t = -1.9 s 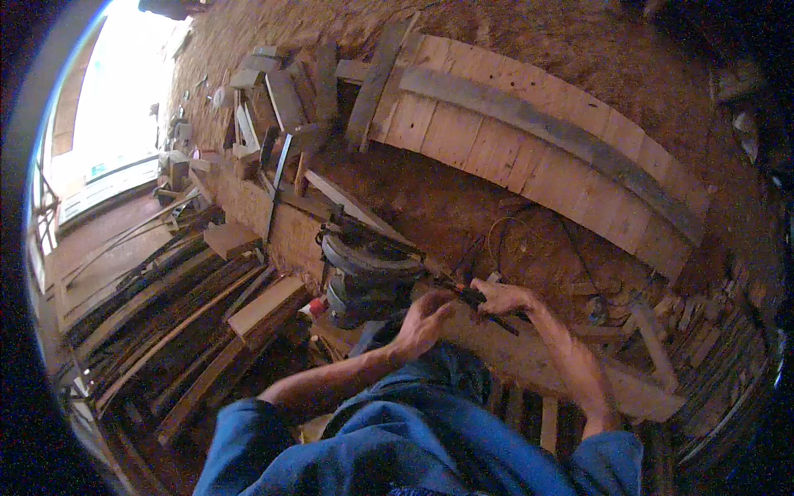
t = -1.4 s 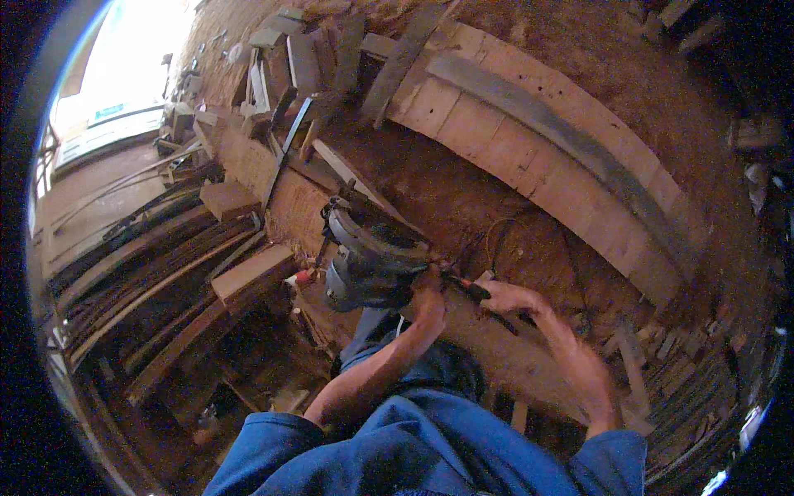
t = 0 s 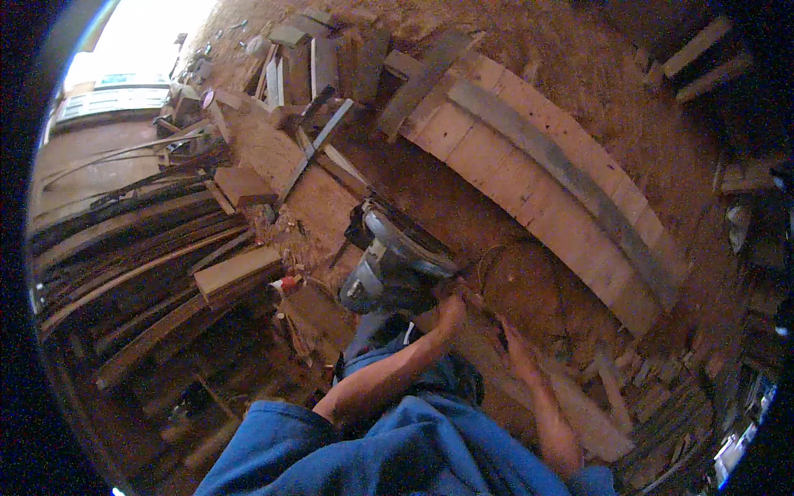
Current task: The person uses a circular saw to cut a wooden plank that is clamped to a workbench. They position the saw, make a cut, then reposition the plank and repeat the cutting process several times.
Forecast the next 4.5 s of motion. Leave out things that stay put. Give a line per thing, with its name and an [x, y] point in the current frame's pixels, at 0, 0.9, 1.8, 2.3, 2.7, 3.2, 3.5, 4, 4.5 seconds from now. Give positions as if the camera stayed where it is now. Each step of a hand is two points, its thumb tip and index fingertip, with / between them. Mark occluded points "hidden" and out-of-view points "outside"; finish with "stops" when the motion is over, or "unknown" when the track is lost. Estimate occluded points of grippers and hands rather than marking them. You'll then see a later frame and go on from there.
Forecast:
gray circular saw: [395, 264] [369, 260] [237, 237] [222, 228] [212, 218] [193, 218] [197, 220] [202, 220] [223, 223]
left hand: [467, 279]/[473, 283] [287, 290]/[302, 278] [257, 216]/[270, 224] [255, 209]/[264, 216] [258, 212]/[265, 219] [244, 199]/[245, 212] [252, 205]/[247, 207] [243, 204]/[247, 199] [247, 204]/[258, 204]
right hand: [495, 341]/[501, 318] [422, 289]/[432, 270] [274, 279]/[285, 262] [273, 274]/[278, 259] [265, 277]/[270, 263] [250, 272]/[259, 268] [250, 272]/[261, 267] [250, 274]/[259, 268] [266, 275]/[271, 268]

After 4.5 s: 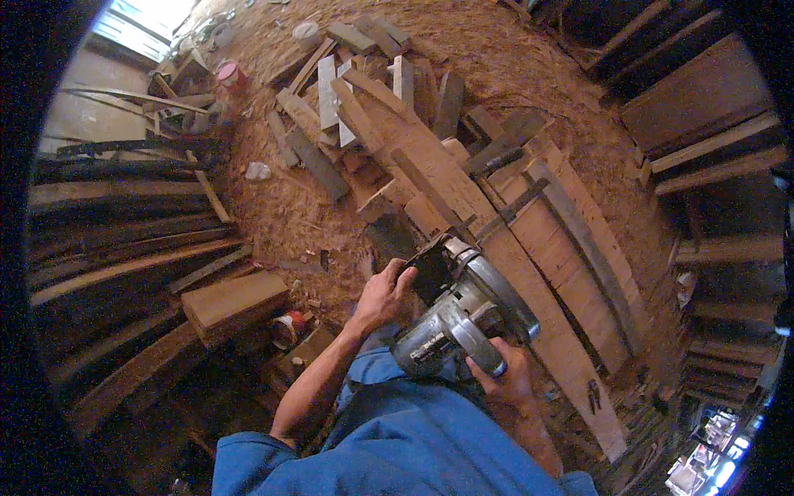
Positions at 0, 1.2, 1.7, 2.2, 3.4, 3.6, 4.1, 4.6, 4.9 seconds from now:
left hand: [413, 270]/[405, 268] [407, 272]/[400, 271] [404, 274]/[397, 273] [404, 275]/[398, 275] [416, 269]/[407, 273] [413, 264]/[405, 266] [417, 282]/[411, 259] [412, 276]/[428, 266] [418, 274]/[412, 268]
right hand: [470, 360]/[480, 353] [465, 365]/[474, 357] [462, 379]/[472, 355] [464, 374]/[472, 361] [448, 362]/[473, 349] [458, 359]/[480, 343] [476, 368]/[485, 353] [477, 363]/[488, 358] [477, 362]/[488, 358]

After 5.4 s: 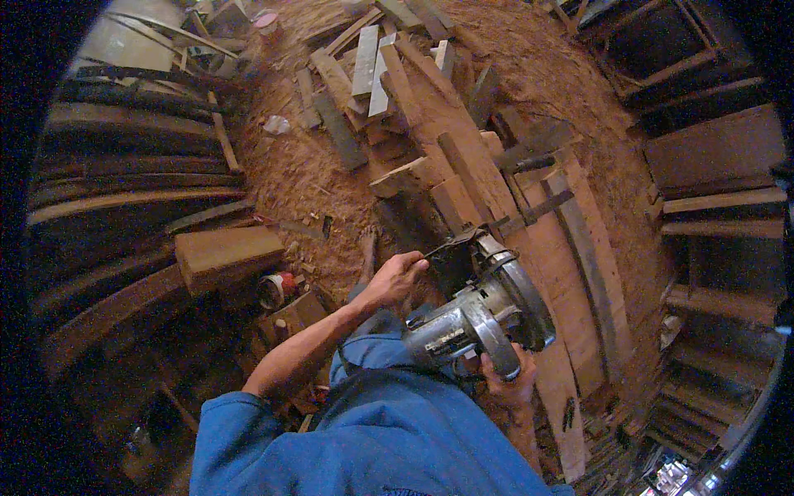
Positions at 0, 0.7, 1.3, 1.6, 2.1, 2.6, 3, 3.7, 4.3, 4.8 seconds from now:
left hand: [427, 263]/[419, 269] [430, 260]/[422, 267] [430, 261]/[422, 267] [430, 264]/[421, 270] [450, 265]/[427, 261] [446, 259]/[431, 250] stops
right hand: [481, 357]/[495, 358] [483, 358]/[495, 358] [484, 358]/[496, 359] [481, 360]/[495, 360] [484, 357]/[497, 357] [486, 356]/[497, 357] [489, 353]/[497, 350] [496, 350]/[502, 348] [489, 353]/[508, 340] [494, 356]/[514, 342]

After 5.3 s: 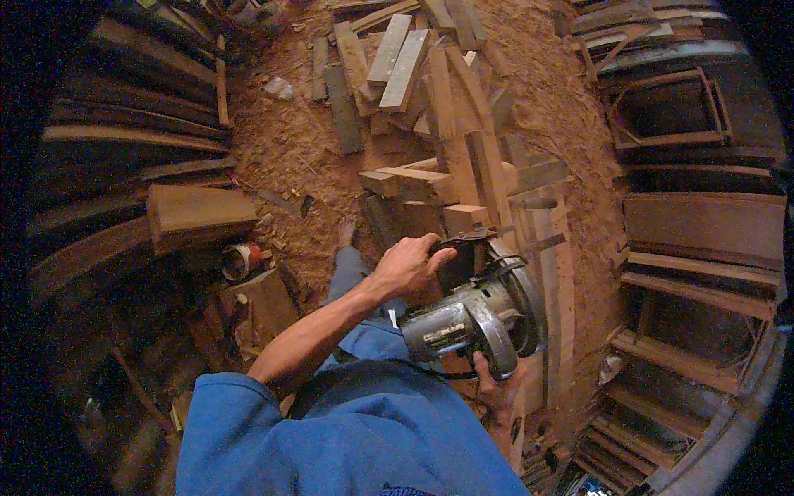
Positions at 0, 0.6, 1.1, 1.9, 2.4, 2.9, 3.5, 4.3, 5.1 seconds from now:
gray circular saw: [478, 309] [479, 311] [479, 291] [470, 236] [464, 205] [456, 171] [445, 128] [431, 75] [418, 30]
left hand: [454, 252]/[436, 246] [455, 253]/[438, 246] [451, 227]/[435, 224] [439, 174]/[426, 175] [433, 140]/[419, 146] [423, 108]/[412, 116] [415, 67]/[404, 80] [401, 24]/[393, 39] outside/[383, 9]
right hand: [475, 357]/[495, 347] [473, 358]/[489, 348] [470, 342]/[498, 330] [465, 296]/[483, 282] [459, 275]/[494, 255] [455, 247]/[494, 220] [449, 202]/[488, 186] [440, 150]/[481, 125] [427, 73]/[457, 58]

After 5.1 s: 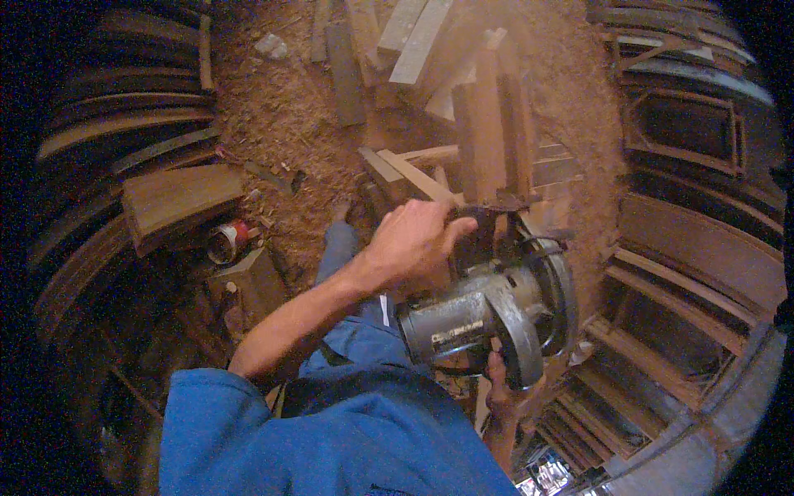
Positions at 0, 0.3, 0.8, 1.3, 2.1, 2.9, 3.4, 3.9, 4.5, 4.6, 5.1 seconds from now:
gray circular saw: [494, 304] [503, 283] outside outside outside outside outside [518, 495] [518, 495] outside outside
left hand: [467, 223]/[446, 216] [462, 189]/[438, 169] outside/[397, 495] outside outside outside outside [522, 495]/[520, 492] [528, 489]/[527, 485] [525, 492]/[524, 488] outside
right hand: [491, 357]/[522, 342] [488, 349]/[516, 331] outside outside outside outside outside outside outside outside outside

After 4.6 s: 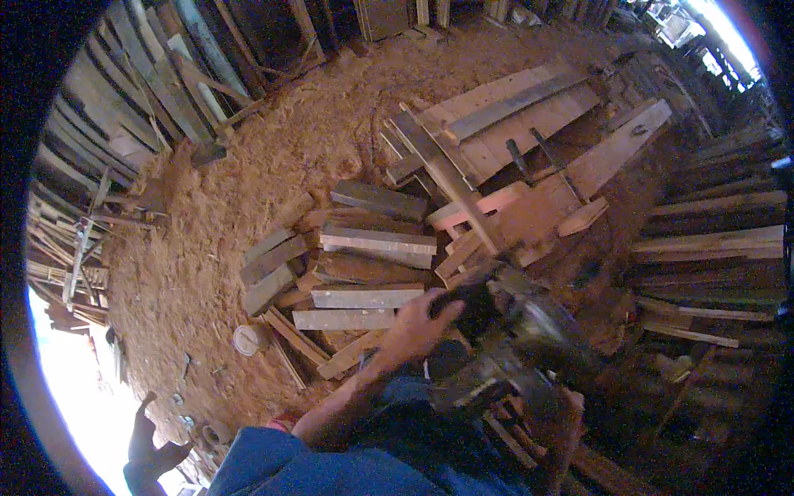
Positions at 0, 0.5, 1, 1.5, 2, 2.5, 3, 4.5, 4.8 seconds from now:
gray circular saw: [512, 341] [578, 369] [569, 398] [522, 422] outside outside outside [338, 384] [325, 387]
left hand: [459, 304]/[447, 293] [550, 310]/[534, 301] [547, 335]/[532, 319] [504, 361]/[506, 350] [459, 285]/[457, 260] [445, 299]/[452, 274] [419, 299]/[437, 279] [404, 321]/[396, 314] [388, 329]/[384, 322]
right hand: [521, 408]/[543, 391] [560, 424]/[583, 416] [552, 441]/[578, 433] [499, 477]/[537, 473] outside unknown

